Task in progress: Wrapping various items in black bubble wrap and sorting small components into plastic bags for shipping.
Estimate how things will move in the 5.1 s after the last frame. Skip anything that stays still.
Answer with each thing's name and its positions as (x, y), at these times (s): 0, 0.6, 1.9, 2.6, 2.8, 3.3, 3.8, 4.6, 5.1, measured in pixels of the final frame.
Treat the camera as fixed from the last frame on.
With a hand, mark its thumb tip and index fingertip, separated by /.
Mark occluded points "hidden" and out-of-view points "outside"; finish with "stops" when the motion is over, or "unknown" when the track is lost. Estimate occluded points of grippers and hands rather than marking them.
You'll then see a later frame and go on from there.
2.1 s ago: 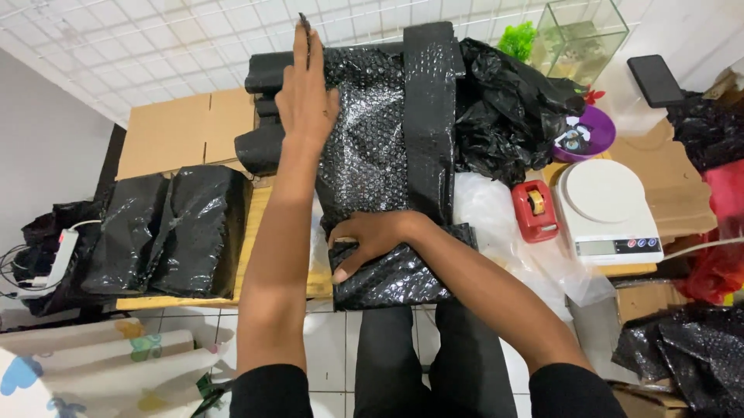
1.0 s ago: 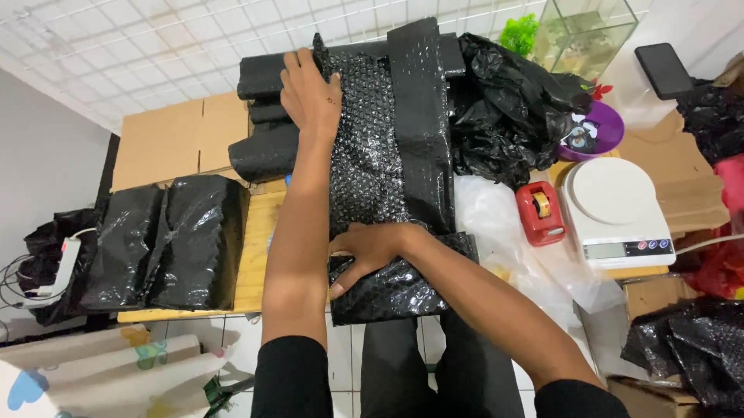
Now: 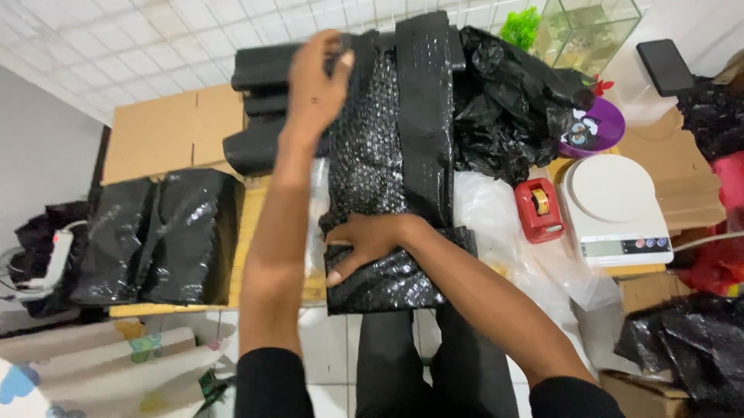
box in black bubble wrap: (391, 203) (385, 207) (387, 205) (386, 235) (389, 236) (392, 235) (390, 232) (390, 234) (387, 228)
left hand: (349, 57)/(340, 34) (315, 209)/(321, 201) (342, 231)/(355, 203) (320, 230)/(331, 220) (322, 253)/(331, 241) (345, 250)/(345, 228) (360, 247)/(361, 217) (340, 226)/(353, 206) (338, 197)/(335, 170)
right hand: (330, 283)/(326, 244) (325, 285)/(320, 256) (330, 294)/(326, 258) (348, 287)/(328, 259) (354, 285)/(334, 259) (360, 287)/(338, 256) (343, 293)/(330, 262) (340, 293)/(333, 267) (328, 304)/(325, 275)

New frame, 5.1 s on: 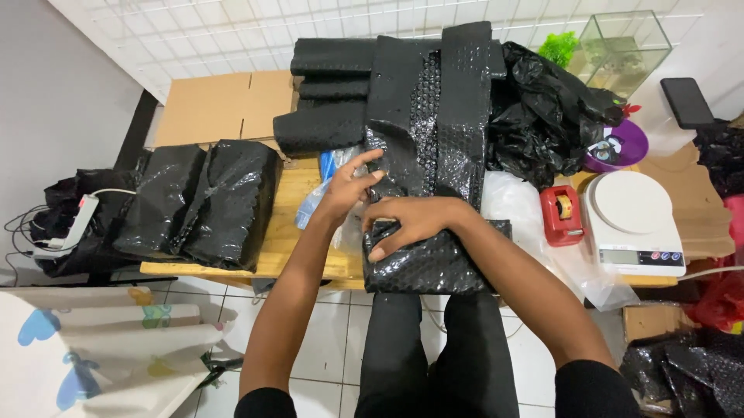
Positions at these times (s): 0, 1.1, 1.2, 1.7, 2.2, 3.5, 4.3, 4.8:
box in black bubble wrap: (428, 203) (415, 195) (412, 196) (414, 199) (415, 203) stops
left hand: (383, 173)/(382, 149) (373, 108)/(377, 75) (379, 111)/(377, 74) (331, 174)/(317, 156) (349, 232)/(356, 216) (363, 189)/(381, 210) (362, 161)/(353, 153) (379, 147)/(373, 153)
right hand: (373, 260)/(367, 238) (344, 269)/(340, 236) (345, 268)/(339, 231) (350, 255)/(350, 229) (344, 245)/(355, 229) (362, 233)/(363, 219) (353, 238)/(364, 215) (348, 227)/(363, 201)

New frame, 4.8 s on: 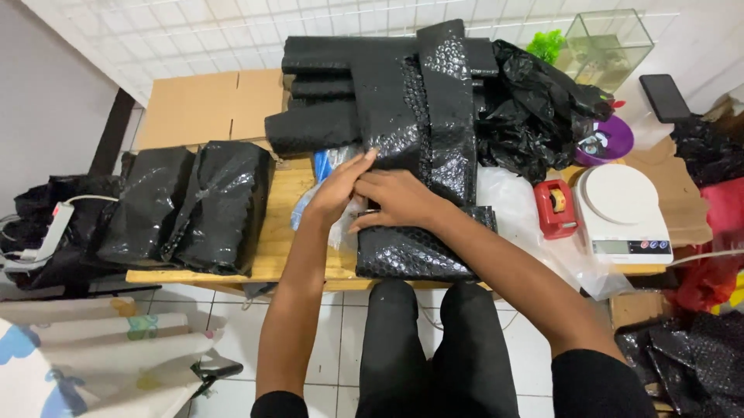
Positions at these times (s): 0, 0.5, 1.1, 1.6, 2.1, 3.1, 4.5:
box in black bubble wrap: (418, 203) (420, 209) (414, 203) (421, 206) (427, 205) (431, 209) (434, 211)
left hand: (379, 146)/(371, 153) (339, 208)/(362, 175) (382, 218)/(379, 178) (379, 215)/(372, 172) (379, 214)/(373, 176) (383, 208)/(383, 186) (377, 208)/(380, 193)
right hand: (350, 228)/(364, 201) (345, 224)/(347, 204) (421, 117)/(418, 112) (471, 207)/(480, 168) (468, 217)/(471, 170) (468, 209)/(473, 184) (477, 207)/(481, 195)

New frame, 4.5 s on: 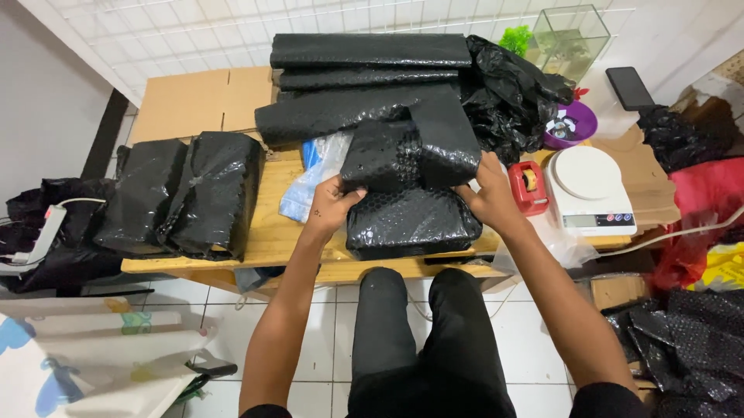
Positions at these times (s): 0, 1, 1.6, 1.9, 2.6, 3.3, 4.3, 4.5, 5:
box in black bubble wrap: (413, 188) (413, 197) (411, 198) (412, 193) (418, 201) (423, 202) (412, 200) stops
left hand: (360, 190)/(363, 175) (363, 193)/(368, 186) (356, 201)/(365, 191) (356, 207)/(365, 202) (353, 214)/(359, 208) (374, 248)/(372, 218) (361, 195)/(364, 194) (363, 191)/(364, 188) (365, 190)/(362, 174)
right hand: (451, 181)/(453, 170) (455, 192)/(463, 188) (460, 191)/(469, 190) (458, 199)/(469, 200) (457, 249)/(474, 233) (455, 241)/(462, 214) (450, 189)/(455, 183) (453, 184)/(456, 178) (444, 187)/(447, 172)

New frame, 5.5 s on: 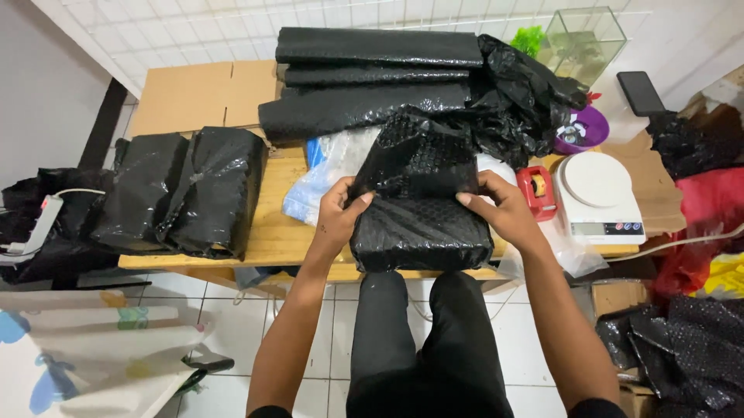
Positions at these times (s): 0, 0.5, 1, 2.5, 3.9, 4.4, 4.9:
left hand: (369, 191)/(370, 184) (368, 185)/(369, 181) (381, 228)/(367, 177) (372, 185)/(371, 178) (365, 188)/(377, 176) (370, 188)/(380, 186) (398, 210)/(380, 192)
right hand: (461, 200)/(463, 191) (460, 241)/(461, 192) (459, 215)/(461, 180) (448, 174)/(450, 160) (454, 176)/(444, 169) (452, 178)/(446, 177) (438, 207)/(433, 186)

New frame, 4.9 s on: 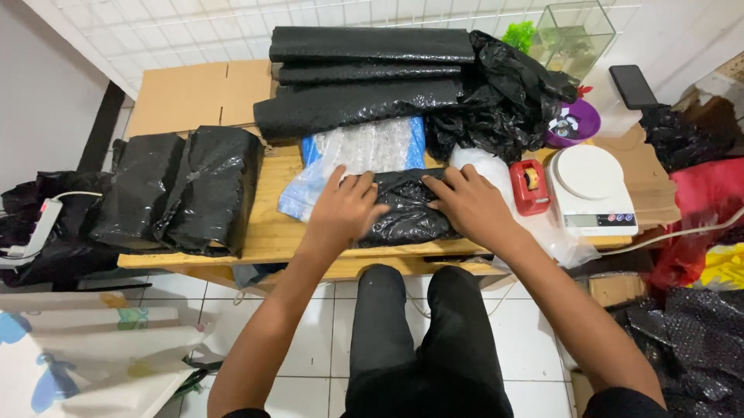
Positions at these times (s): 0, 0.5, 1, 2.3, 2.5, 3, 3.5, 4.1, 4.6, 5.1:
left hand: (392, 207)/(374, 189) (406, 236)/(392, 188) (407, 237)/(407, 196) (407, 237)/(402, 199) (406, 238)/(404, 198) (406, 236)/(404, 198) (405, 241)/(391, 200) (400, 244)/(383, 196) (390, 245)/(384, 197) (396, 243)/(386, 195)
right hand: (431, 203)/(426, 182) (431, 200)/(426, 186) (419, 183)/(421, 177) (411, 186)/(420, 178) (413, 180)/(419, 181) (416, 180)/(422, 183) (420, 221)/(419, 192) (425, 250)/(423, 186) (429, 244)/(424, 187) (430, 239)/(424, 187)

